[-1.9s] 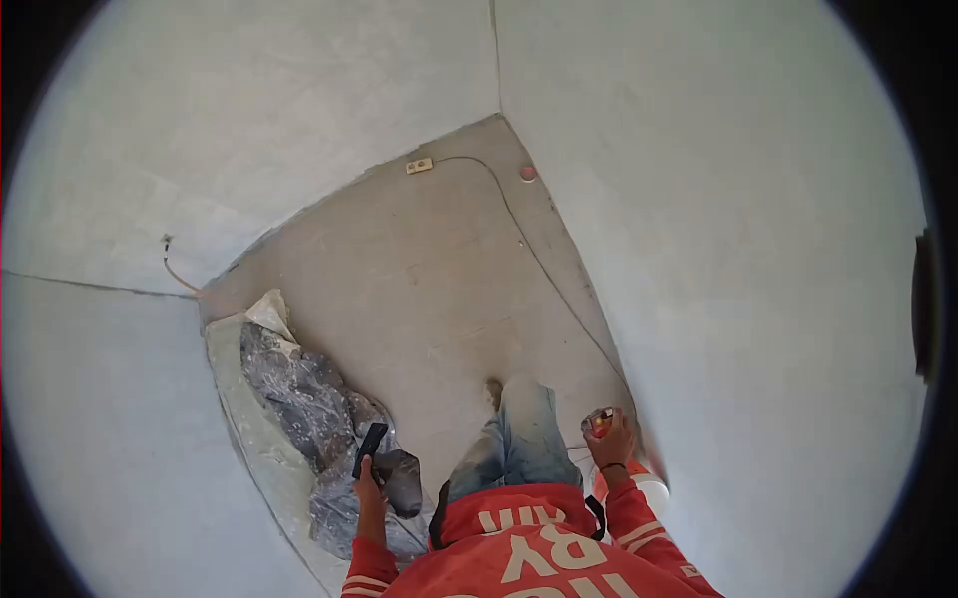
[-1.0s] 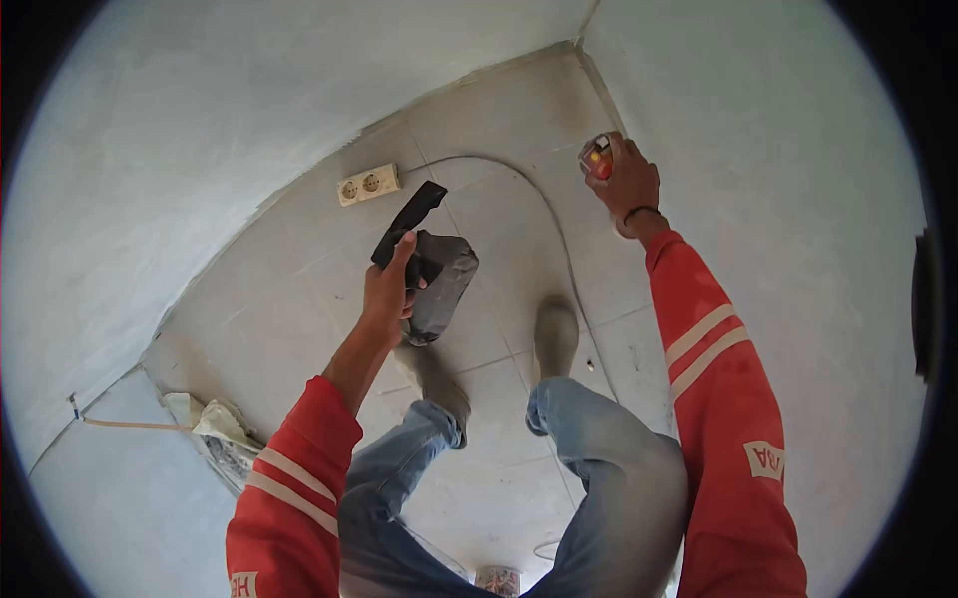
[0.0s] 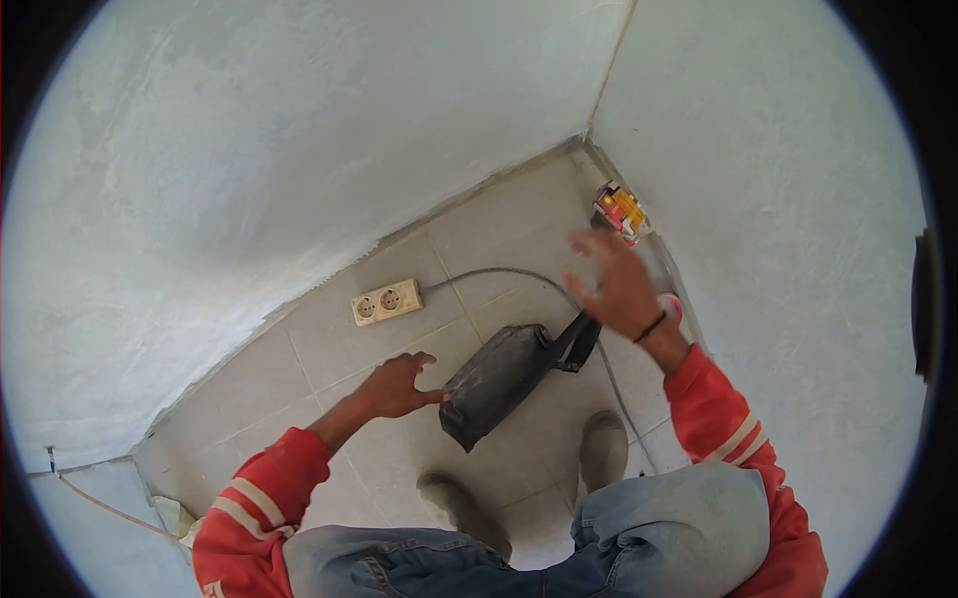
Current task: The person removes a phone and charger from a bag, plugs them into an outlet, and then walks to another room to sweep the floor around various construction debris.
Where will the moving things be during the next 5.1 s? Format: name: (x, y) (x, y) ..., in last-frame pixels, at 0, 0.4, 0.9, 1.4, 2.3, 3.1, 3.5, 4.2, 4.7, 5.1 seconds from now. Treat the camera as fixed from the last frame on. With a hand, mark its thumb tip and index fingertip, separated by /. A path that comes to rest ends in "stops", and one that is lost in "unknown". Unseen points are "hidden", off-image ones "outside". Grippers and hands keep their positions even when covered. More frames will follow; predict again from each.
dark gray waist bag: (495, 381) (487, 351) (505, 375) (501, 388) (520, 414) (504, 411) (498, 404) (494, 406) (495, 398) (492, 406)
white charger with cable: hidden hidden hidden hidden hidden hidden hidden (489, 429) (502, 423) (512, 435)
left hand: (450, 400)/(430, 360) (469, 394)/(444, 351) (456, 381)/(441, 367) (451, 397)/(447, 372) (453, 408)/(460, 405) (472, 390)/(465, 387) (468, 408)/(466, 403) (479, 439)/(476, 417) (488, 428)/(482, 399) (481, 440)/(479, 410)
right hand: (563, 285)/(574, 233) (533, 357)/(542, 321) (569, 399)/(570, 387) (491, 380)/(497, 342) (463, 410)/(465, 402) (538, 431)/(538, 414) (531, 419)/(524, 407) (517, 433)/(504, 423) (514, 412)/(517, 413) (514, 413)/(512, 423)

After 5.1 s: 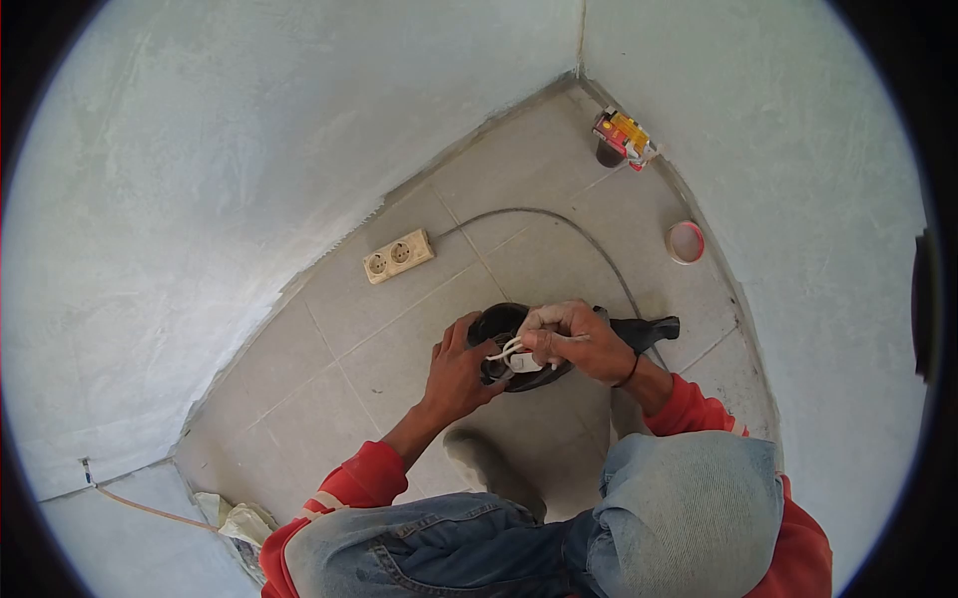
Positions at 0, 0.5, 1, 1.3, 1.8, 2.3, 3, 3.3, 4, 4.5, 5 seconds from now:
dark gray waist bag: (512, 345) (516, 345) (534, 348) (540, 344) (547, 341) (524, 345) stops
white charger with cable: (524, 359) (529, 345) (653, 250) (601, 298) (624, 282) (620, 273) (620, 273) (617, 280) (397, 238) (367, 260) hidden
black smartphone: hidden hidden hidden hidden (512, 319) (481, 306) (479, 297) (416, 304) (380, 349) (379, 372) (388, 365)
left hand: (503, 383)/(498, 350) (500, 379)/(491, 340) (502, 363)/(505, 334) (500, 358)/(510, 346) (507, 354)/(500, 350) (476, 289)/(473, 285) (501, 330)/(497, 285) (405, 287)/(442, 266) (367, 323)/(386, 305) (348, 349)/(382, 329) (364, 346)/(392, 323)
right hand: (527, 338)/(527, 352) (565, 276)/(555, 313) (664, 163)/(644, 188) (631, 204)/(632, 227) (646, 243)/(647, 235) (581, 302)/(579, 280) (554, 306)/(551, 286) (642, 298)/(630, 258) (412, 242)/(425, 219) (374, 258)/(376, 235) (373, 255)/(372, 241)

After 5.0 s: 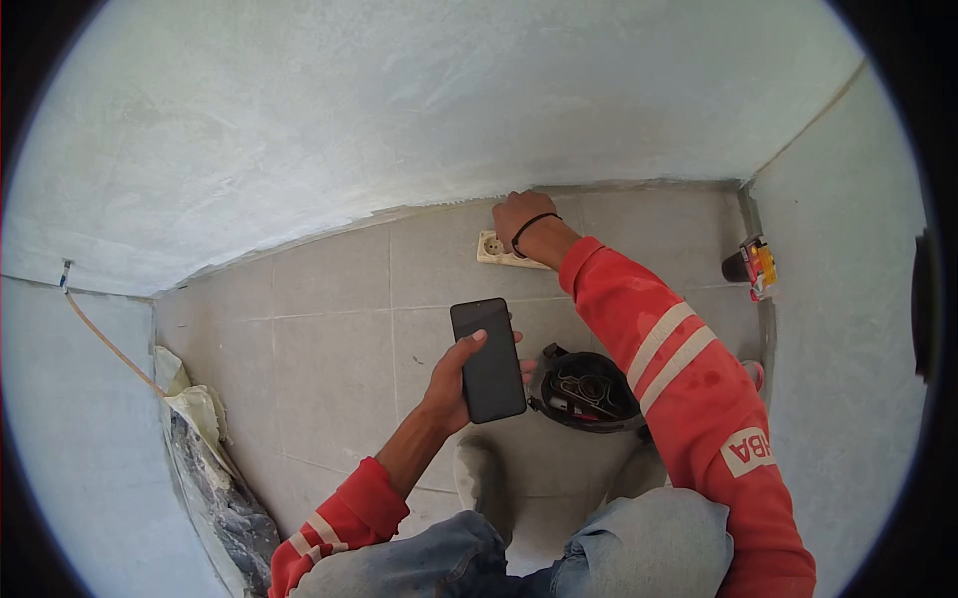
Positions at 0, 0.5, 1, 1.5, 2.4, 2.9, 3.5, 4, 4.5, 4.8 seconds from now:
white charger with cable: hidden hidden hidden (512, 234) (545, 246) stops
black smartphone: (488, 360) (497, 356) (503, 358) (499, 360) (528, 351) (603, 301) (583, 274) (569, 282) (586, 297) (593, 298)
left hand: (482, 332)/(507, 320) (489, 324)/(519, 328) (497, 329)/(521, 324) (491, 331)/(517, 326) (528, 329)/(551, 322) (609, 281)/(620, 282) (595, 252)/(591, 243) (560, 263)/(574, 246) (576, 284)/(601, 279) (581, 285)/(611, 291)
right hand: (508, 239)/(513, 225) (517, 234)/(519, 226) (526, 229)/(524, 223) (523, 227)/(520, 219) (721, 320)/(719, 315) (707, 359)/(717, 350) (660, 363)/(643, 350) (625, 359)/(613, 346) (609, 357)/(606, 346) (602, 370)/(603, 354)

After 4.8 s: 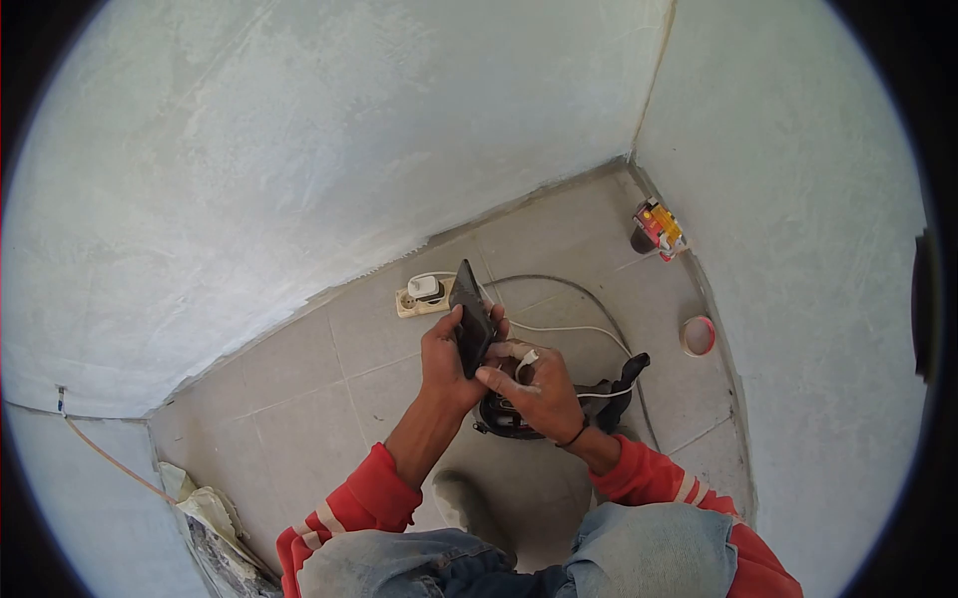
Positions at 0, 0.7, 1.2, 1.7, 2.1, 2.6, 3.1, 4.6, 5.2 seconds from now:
black smartphone: (472, 317) (460, 307) (471, 316) (469, 323) (469, 308) (474, 304) (471, 310) (529, 389) (505, 387)
left hand: (458, 309)/(486, 305) (446, 302)/(458, 288) (462, 303)/(469, 296) (460, 308)/(471, 302) (463, 298)/(452, 283) (474, 300)/(452, 279) (474, 305)/(448, 284) (498, 415)/(503, 400) (492, 419)/(494, 404)
right hand: (485, 375)/(489, 361) (547, 392)/(550, 383) (556, 356)/(543, 353) (513, 353)/(511, 352) (522, 348)/(514, 346) (525, 351)/(524, 353) (517, 358)/(521, 357) (568, 388)/(561, 378) (454, 377)/(449, 359)

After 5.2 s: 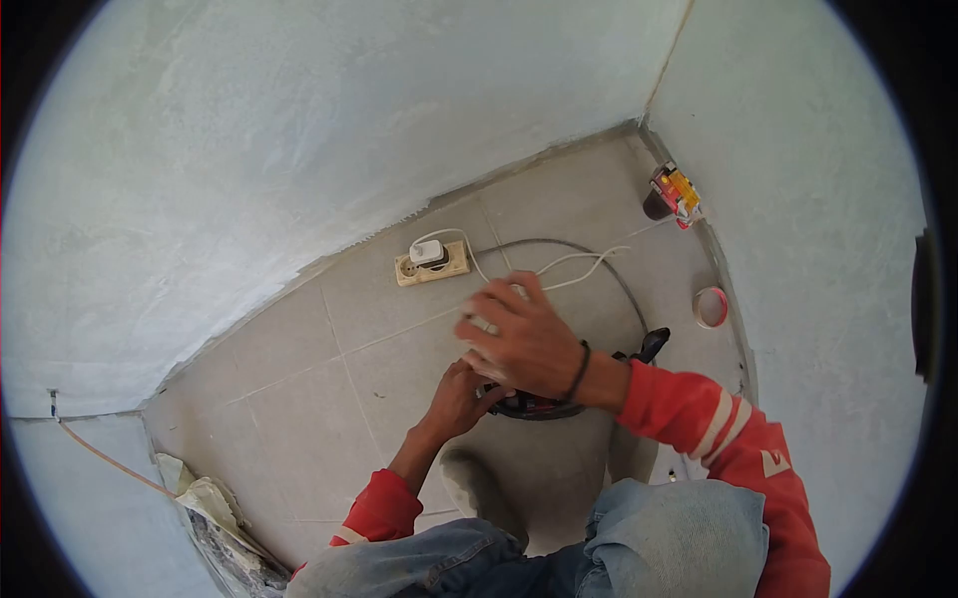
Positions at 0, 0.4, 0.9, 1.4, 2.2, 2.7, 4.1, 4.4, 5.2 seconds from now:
dark gray waist bag: (533, 401) (532, 389) (537, 383) (549, 380) (547, 377) (573, 379) (550, 285) (546, 295) (543, 295)
black smartphone: (525, 361) (508, 360) (528, 366) (548, 372) hidden hidden hidden hidden hidden
left hand: (507, 395)/(508, 379) (510, 389)/(514, 372) (492, 388)/(489, 368) (494, 358)/(481, 334) (596, 396)/(600, 382) (519, 390)/(516, 388) (506, 325)/(494, 310) (525, 305)/(515, 279) (528, 312)/(518, 279)
right hand: (472, 352)/(467, 332) (524, 367)/(527, 351) (521, 384)/(520, 370) (620, 384)/(615, 359) (609, 396)/(614, 384) (627, 382)/(635, 376) (550, 324)/(564, 312) (563, 259)/(574, 254) (523, 378)/(518, 362)

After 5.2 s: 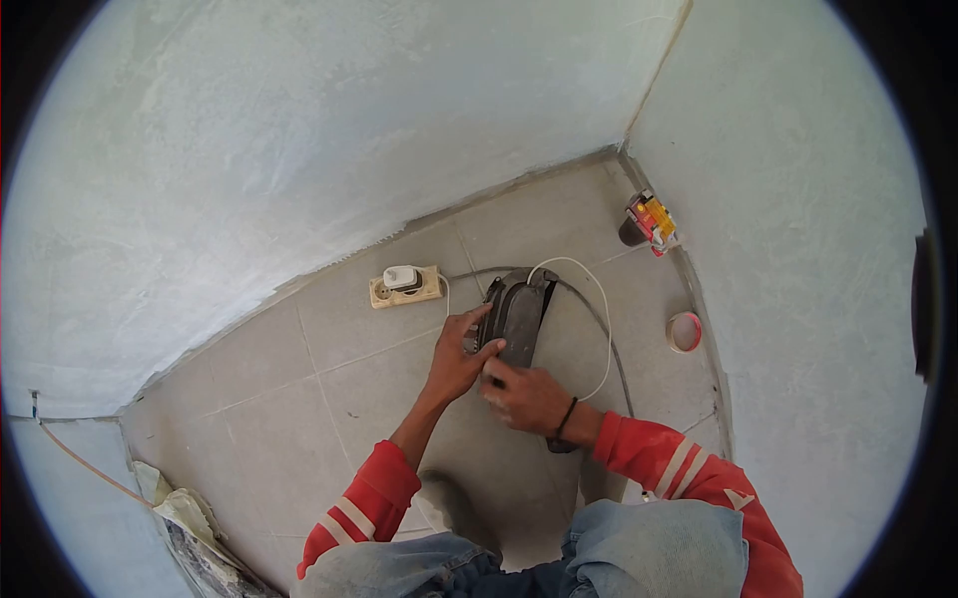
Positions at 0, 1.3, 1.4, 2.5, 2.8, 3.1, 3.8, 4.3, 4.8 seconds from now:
dark gray waist bag: (513, 324) (510, 348) (510, 347) (489, 337) (510, 338) (514, 351) (580, 259) (570, 167) (605, 135)
black smartphone: hidden (517, 317) (520, 279) (472, 228) stops
left hand: (499, 340)/(489, 307) (497, 390)/(481, 368) (490, 392)/(475, 371) (492, 402)/(470, 398) (493, 398)/(481, 397) (487, 401)/(475, 401) (504, 353)/(496, 340) (398, 382)/(393, 364) outside
right hand: (493, 404)/(488, 388) (546, 300)/(540, 287) (560, 271)/(556, 256) (492, 366)/(502, 352) (490, 396)/(498, 383) (548, 295)/(559, 292) (531, 285)/(547, 272) (554, 196)/(575, 215) outside

